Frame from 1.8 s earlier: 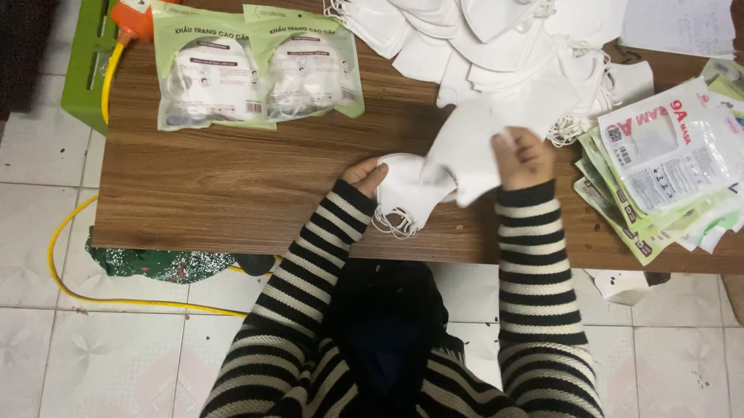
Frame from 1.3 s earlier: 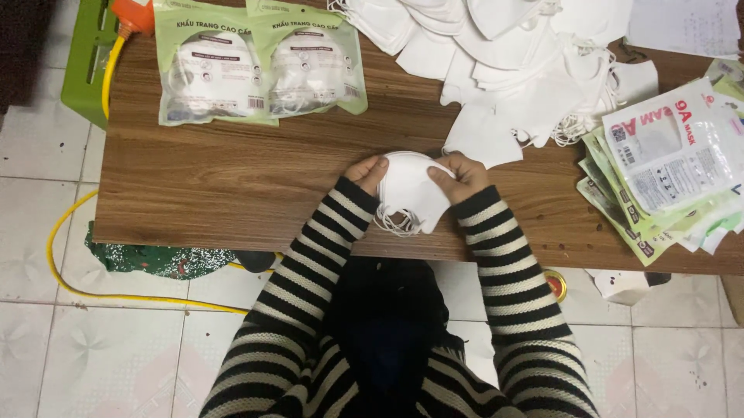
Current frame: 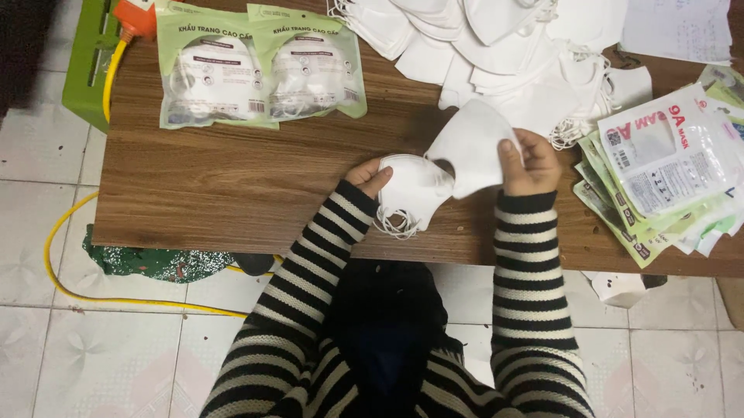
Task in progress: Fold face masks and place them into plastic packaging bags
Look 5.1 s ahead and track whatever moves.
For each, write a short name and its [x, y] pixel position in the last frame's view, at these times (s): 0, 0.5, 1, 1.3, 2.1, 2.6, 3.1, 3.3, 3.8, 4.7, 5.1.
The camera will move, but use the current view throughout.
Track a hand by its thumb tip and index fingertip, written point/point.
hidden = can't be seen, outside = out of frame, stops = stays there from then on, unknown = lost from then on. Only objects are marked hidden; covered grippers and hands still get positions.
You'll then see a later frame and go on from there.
white face mask: [474, 146] [413, 191] [419, 193] [421, 190] [417, 188] [416, 183] [416, 186] [416, 186] [404, 182] hidden hidden
bunch of white face masks: hidden hidden hidden [527, 4] [594, 17] [465, 123] [457, 128] stops
white face mask: hidden hidden hidden hidden hidden hidden hidden [461, 129] [459, 158] [418, 190] [416, 187]
left hand: [394, 165]/[402, 158] [400, 174]/[399, 151] [394, 175]/[404, 169] [394, 176]/[405, 170] [392, 175]/[404, 169] [388, 169]/[397, 160] [390, 172]/[398, 163] [388, 172]/[396, 162] [385, 160]/[394, 155] [389, 168]/[393, 171] [391, 164]/[399, 166]
right hand: [500, 138]/[511, 128] [429, 174]/[433, 165] [488, 104]/[487, 89] [478, 46]/outside [590, 69]/[615, 28] [490, 116]/[503, 91] [468, 147]/[492, 114] [479, 132]/[489, 123] [504, 162]/[507, 158] [464, 129]/[483, 95] [467, 130]/[483, 99]

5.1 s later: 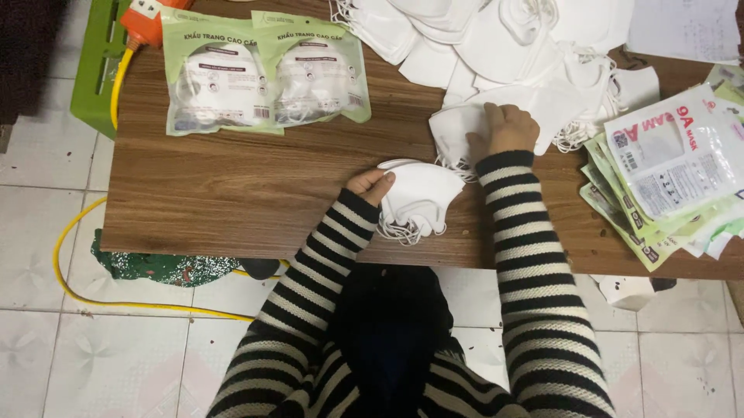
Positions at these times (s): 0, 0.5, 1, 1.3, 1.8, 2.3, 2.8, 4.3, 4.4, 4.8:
white face mask: [462, 132] [472, 135] [428, 188] [422, 193] [424, 194] [424, 193] hidden hidden hidden hidden
white face mask: hidden hidden [466, 131] [466, 131] [459, 132] [468, 134] [429, 201] [418, 200] stops
right hand: [473, 138]/[488, 107] [508, 117]/[510, 116] [456, 160]/[456, 158] [444, 167]/[446, 165] [463, 138]/[482, 104] [492, 120]/[498, 117] [443, 188]/[448, 181] [455, 181]/[456, 177] [466, 140]/[468, 135] [467, 139]/[489, 108]

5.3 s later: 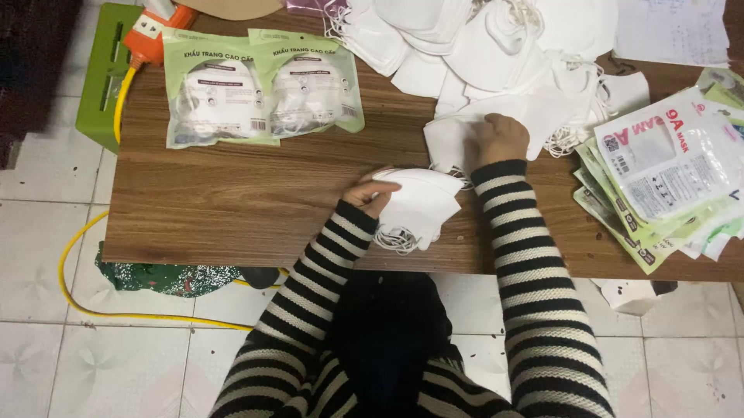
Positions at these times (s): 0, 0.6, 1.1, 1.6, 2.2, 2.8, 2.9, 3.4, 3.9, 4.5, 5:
white face mask: [459, 139] [415, 198] [416, 201] [418, 204] [417, 203] [415, 202] [412, 205] hidden hidden hidden hidden
white face mask: hidden [458, 139] [458, 139] [458, 140] [459, 140] [469, 132] [460, 143] [412, 194] stops
left hand: [391, 191]/[397, 183] [388, 180]/[396, 186] [397, 183]/[397, 187] [392, 176]/[400, 189] [390, 178]/[399, 186] [388, 178]/[396, 184] [389, 175]/[399, 184] [385, 168]/[401, 182] [390, 176]/[399, 179] stops
right hand: [470, 140]/[476, 128] [437, 178]/[436, 173] [463, 138]/[467, 124] [464, 150]/[485, 116] [463, 149]/[478, 124] [476, 131]/[489, 118] [466, 141]/[483, 128] [420, 190]/[429, 172] [460, 149]/[466, 133] [471, 150]/[480, 126] [507, 130]/[514, 128]

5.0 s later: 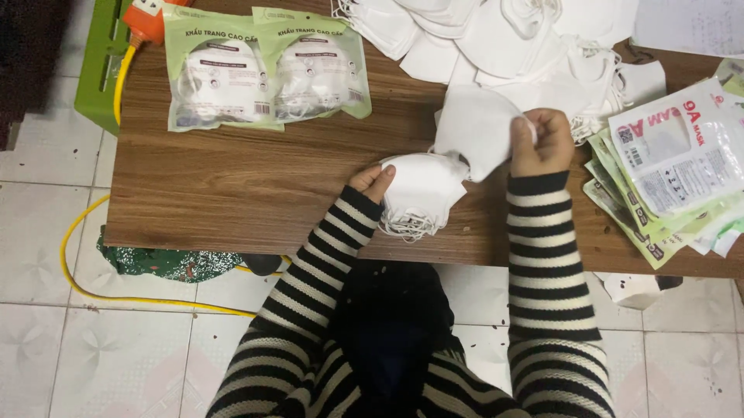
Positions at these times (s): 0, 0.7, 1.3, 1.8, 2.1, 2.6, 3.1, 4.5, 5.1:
white face mask: [478, 130] [418, 186] [423, 187] [423, 188] hidden hidden hidden hidden hidden
white face mask: hidden [470, 127] [467, 126] [482, 118] [450, 157] [424, 179] [423, 181] hidden hidden
white face mask: hidden hidden hidden hidden hidden [466, 124] [466, 125] [421, 179] [420, 178]
right hand: [521, 117]/[528, 115] [443, 162]/[447, 159] [480, 137]/[497, 107] [503, 115]/[511, 111] [470, 142]/[481, 136] [468, 137]/[470, 136] [477, 132]/[497, 105] [471, 135]/[495, 107] [472, 132]/[490, 110]

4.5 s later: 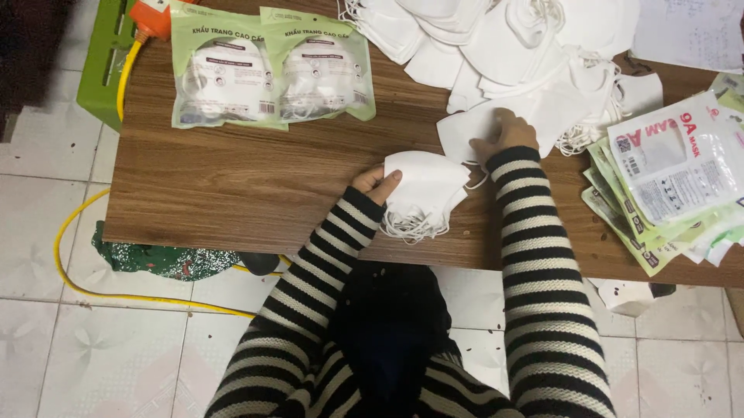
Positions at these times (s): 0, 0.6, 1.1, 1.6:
white face mask: [468, 132] [469, 132] [471, 123] [416, 176]
left hand: [404, 169]/[408, 175] [398, 173]/[400, 165] [390, 168]/[373, 136] [392, 168]/[372, 137]
right hand: [474, 141]/[498, 114] [475, 138]/[493, 117] [487, 125]/[497, 117] [428, 174]/[434, 168]

